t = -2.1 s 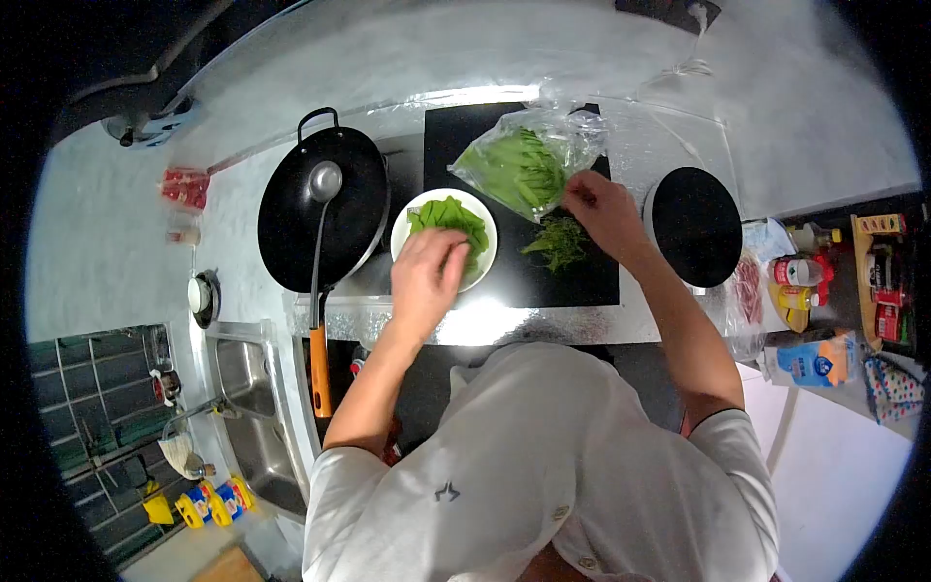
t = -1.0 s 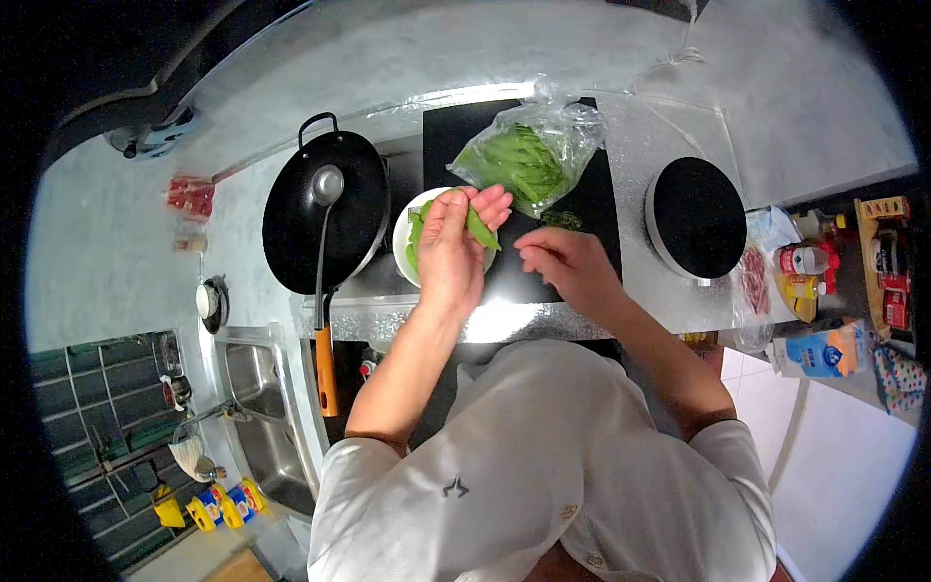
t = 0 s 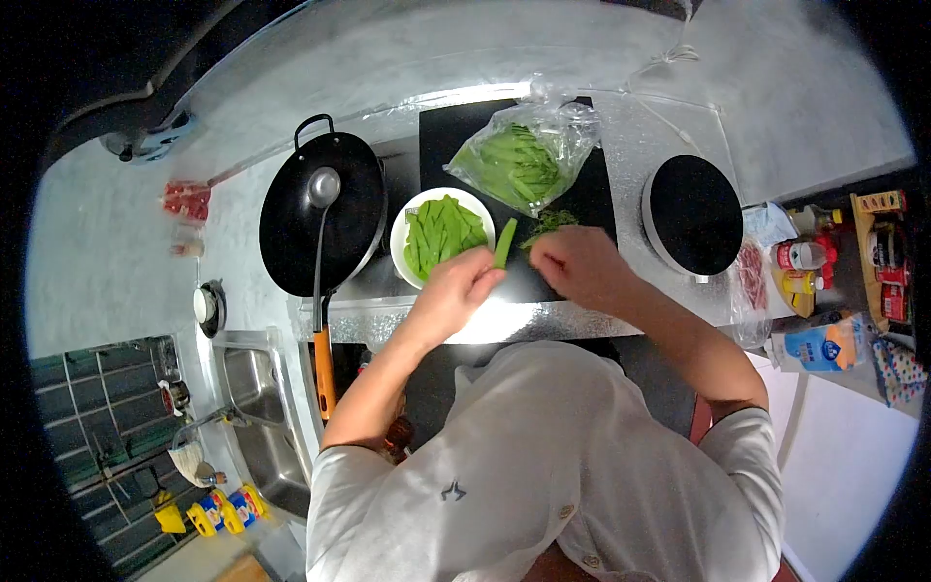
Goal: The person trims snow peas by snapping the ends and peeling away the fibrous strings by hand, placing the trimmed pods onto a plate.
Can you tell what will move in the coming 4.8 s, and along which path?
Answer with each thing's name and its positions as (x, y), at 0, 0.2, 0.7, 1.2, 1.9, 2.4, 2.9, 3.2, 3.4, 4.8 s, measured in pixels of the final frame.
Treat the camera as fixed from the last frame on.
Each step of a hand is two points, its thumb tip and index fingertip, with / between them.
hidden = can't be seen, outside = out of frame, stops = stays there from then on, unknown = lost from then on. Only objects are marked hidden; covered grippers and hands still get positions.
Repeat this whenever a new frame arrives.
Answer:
green snow pea pod: (505, 242) (464, 248) hidden hidden hidden hidden hidden hidden hidden hidden
green snow pea pod: hidden hidden hidden hidden (547, 196) (534, 223) (474, 210) (485, 201) (487, 204) (424, 234)
left hand: (502, 271)/(481, 273) (462, 281)/(445, 284) (451, 247)/(441, 257) (450, 247)/(434, 262) (490, 234)/(485, 217) (534, 229)/(529, 224) (461, 175)/(473, 178) (454, 170)/(469, 167) (459, 173)/(472, 171) (407, 207)/(420, 205)
right hand: (540, 267)/(544, 266) (581, 230)/(581, 224) (575, 237)/(578, 233) (538, 162)/(543, 158) (560, 194)/(565, 191) (552, 225)/(557, 220) (543, 237)/(546, 237) (520, 239)/(515, 233) (510, 234)/(505, 236) (555, 234)/(555, 231)

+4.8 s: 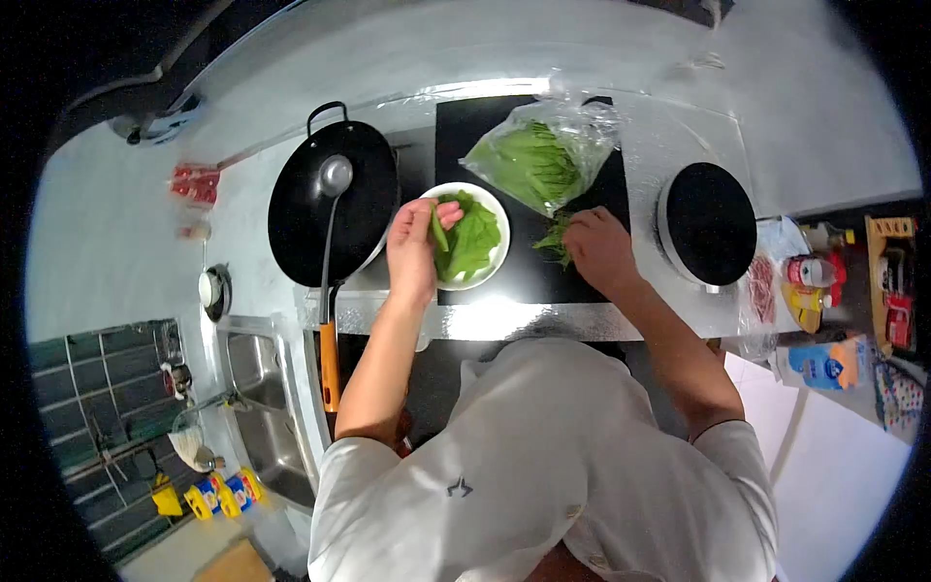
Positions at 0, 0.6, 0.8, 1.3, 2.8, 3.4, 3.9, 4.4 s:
green snow pea pod: hidden hidden hidden (559, 194) (520, 202) hidden hidden hidden
green snow pea pod: hidden hidden hidden hidden hidden (617, 241) (559, 224) (537, 229)
left hand: (421, 202)/(435, 201) (453, 223)/(452, 216) (445, 225)/(445, 220) (548, 202)/(547, 188) (510, 183)/(530, 190) (464, 219)/(468, 210) (555, 239)/(553, 224) (547, 228)/(543, 221)
right hand: (570, 237)/(571, 234) (570, 170)/(577, 173) (571, 162)/(573, 167) (567, 202)/(567, 204) (581, 252)/(587, 252) (608, 206)/(594, 194) (555, 209)/(552, 170) (565, 225)/(565, 217)

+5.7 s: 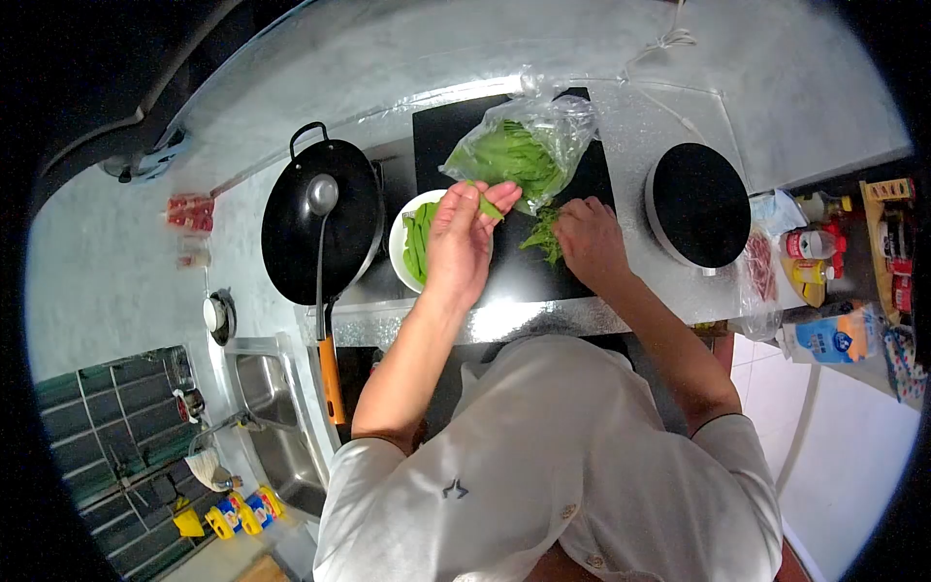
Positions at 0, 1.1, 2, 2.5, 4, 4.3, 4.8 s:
green snow pea pod: (490, 208) (513, 247) hidden hidden hidden hidden hidden
left hand: (470, 187)/(484, 186) (509, 253)/(508, 248) (442, 235)/(440, 228) (452, 252)/(448, 243) (486, 194)/(497, 195) (459, 184)/(472, 179) (463, 185)/(476, 181)
right hand: (562, 229)/(564, 226) (530, 260)/(538, 262) (588, 231)/(587, 228) (541, 180)/(542, 174) (547, 238)/(549, 241) (566, 239)/(563, 229) (511, 240)/(514, 239)

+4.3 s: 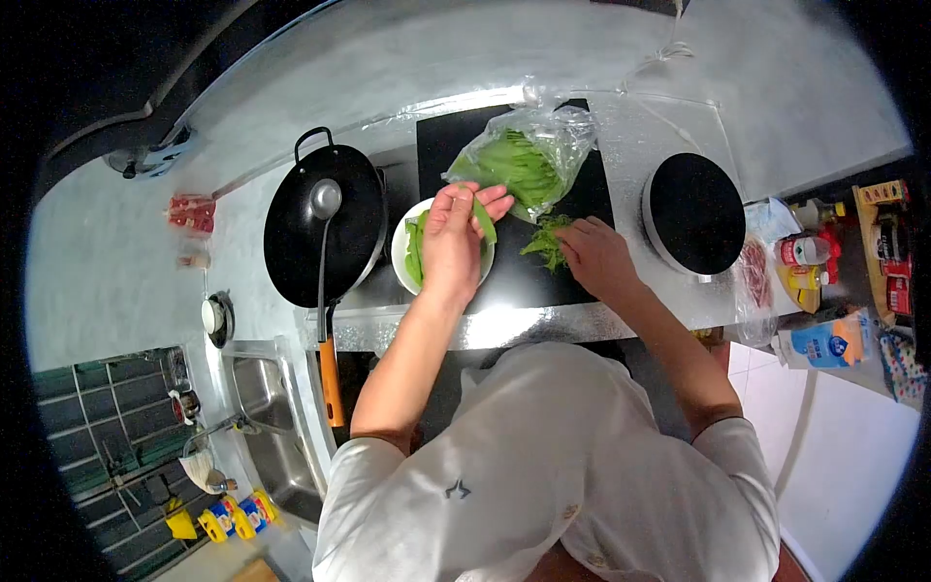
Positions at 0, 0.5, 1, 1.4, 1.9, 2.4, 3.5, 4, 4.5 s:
green snow pea pod: (484, 221) (493, 219) (503, 209) (506, 216) hidden hidden hidden hidden hidden
left hand: (464, 189)/(477, 184) (468, 190)/(481, 187) (511, 233)/(508, 235) (503, 245)/(494, 245) (437, 257)/(427, 265) (433, 261)/(425, 269) (517, 198)/(518, 201) (514, 215)/(507, 213) (517, 219)/(510, 200)
right hand: (566, 245)/(562, 236) (513, 244)/(515, 244) (518, 238)/(528, 245) (533, 255)/(547, 255) (572, 242)/(577, 240) (544, 187)/(543, 181) (561, 181)/(556, 185) (537, 208)/(534, 198) (540, 211)/(547, 208)

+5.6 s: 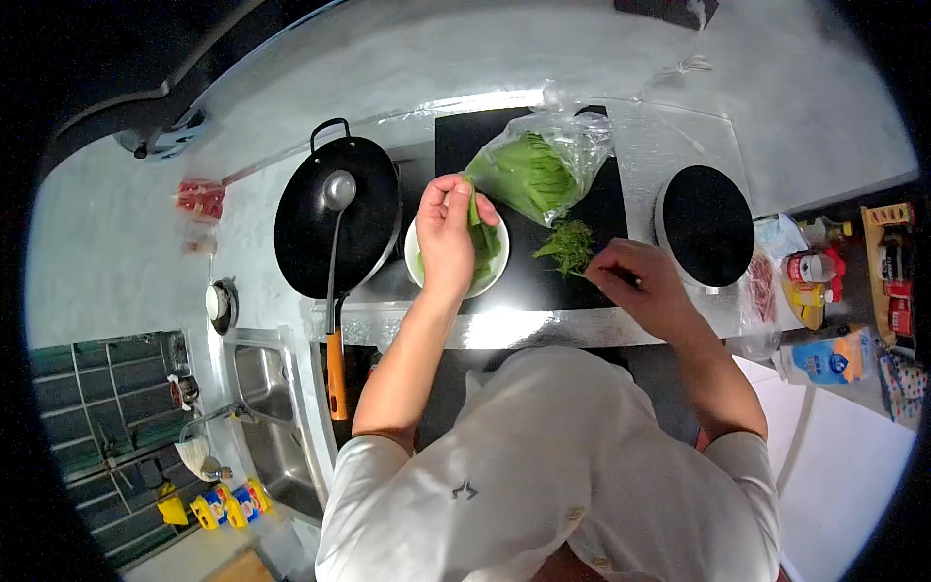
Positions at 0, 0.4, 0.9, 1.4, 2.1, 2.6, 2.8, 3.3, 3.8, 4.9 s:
green snow pea pod: (473, 208) (488, 216) (502, 218) (531, 242) (522, 261) (468, 239) (457, 229) hidden hidden hidden
green snow pea pod: hidden hidden hidden hidden (569, 296) (580, 287) (584, 284) (594, 276) (544, 233) hidden
left hand: (467, 184)/(472, 183) (468, 189)/(480, 187) (478, 193)/(489, 188) (523, 249)/(527, 231) (521, 228)/(526, 225) (459, 207)/(468, 198) (449, 225)/(454, 214) (522, 253)/(521, 245) (543, 253)/(544, 257) (542, 253)/(541, 251)
right hand: (594, 274)/(596, 271) (587, 237)/(588, 229) (525, 243)/(532, 240) (542, 239)/(546, 238) (540, 230)/(539, 234) (578, 244)/(585, 244) (583, 240)/(590, 240) (586, 205)/(574, 188) (558, 207)/(549, 184) (557, 243)/(564, 247)

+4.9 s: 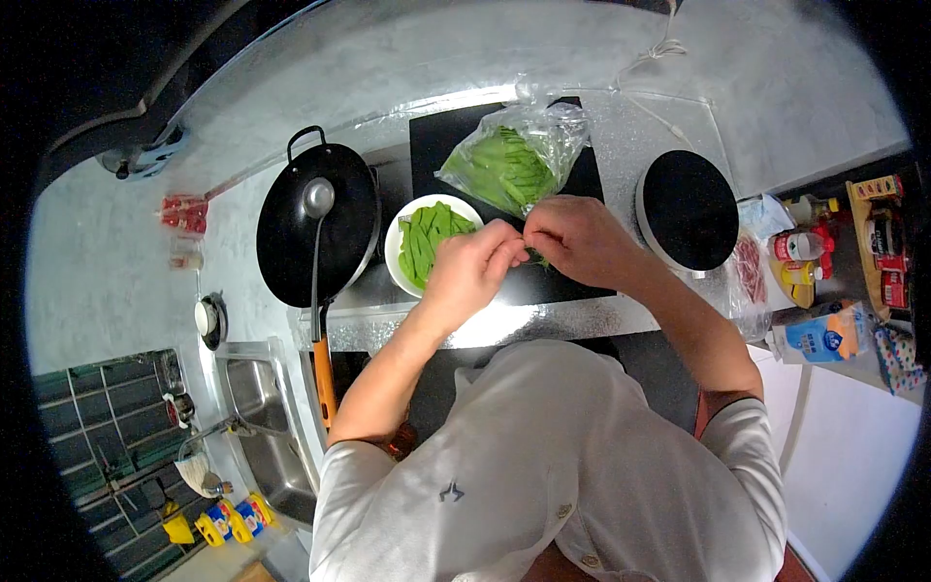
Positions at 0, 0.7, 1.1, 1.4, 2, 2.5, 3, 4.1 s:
green snow pea pod: hidden (450, 240) (448, 238) (450, 238) (508, 264) (515, 259) (455, 235) (482, 261)
left hand: (518, 247)/(517, 244) (433, 196)/(444, 201) (427, 196)/(437, 194) (426, 202)/(435, 195) (500, 267)/(506, 251) (512, 266)/(511, 263) (434, 208)/(454, 206) (484, 241)/(475, 256)
right hand: (532, 236)/(540, 239) (564, 306)/(571, 303) (556, 238)/(557, 230) (529, 240)/(532, 234) (527, 271)/(529, 267) (524, 261)/(530, 261) (546, 262)/(547, 257) (496, 261)/(499, 256)

